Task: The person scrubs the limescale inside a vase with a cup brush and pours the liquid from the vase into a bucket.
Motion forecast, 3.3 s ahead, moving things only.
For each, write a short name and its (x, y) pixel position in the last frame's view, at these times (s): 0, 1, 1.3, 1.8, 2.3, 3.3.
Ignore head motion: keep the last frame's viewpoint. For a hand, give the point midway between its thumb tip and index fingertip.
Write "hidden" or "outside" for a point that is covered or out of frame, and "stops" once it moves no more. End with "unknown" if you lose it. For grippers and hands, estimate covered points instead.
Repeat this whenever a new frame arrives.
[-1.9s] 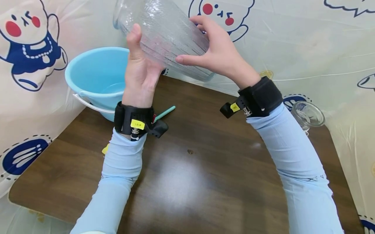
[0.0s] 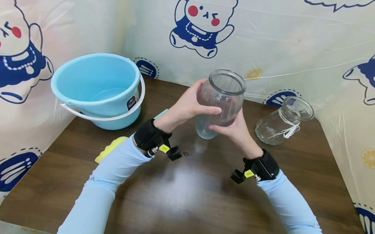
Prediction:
tall ribbed glass vase: (219, 104) (266, 124) (284, 130) (312, 139) (331, 145) (334, 149)
left hand: (210, 94) (256, 115) (273, 121) (300, 128) (319, 132) (320, 137)
right hand: (212, 110) (253, 129) (273, 136) (299, 145) (321, 148) (330, 153)

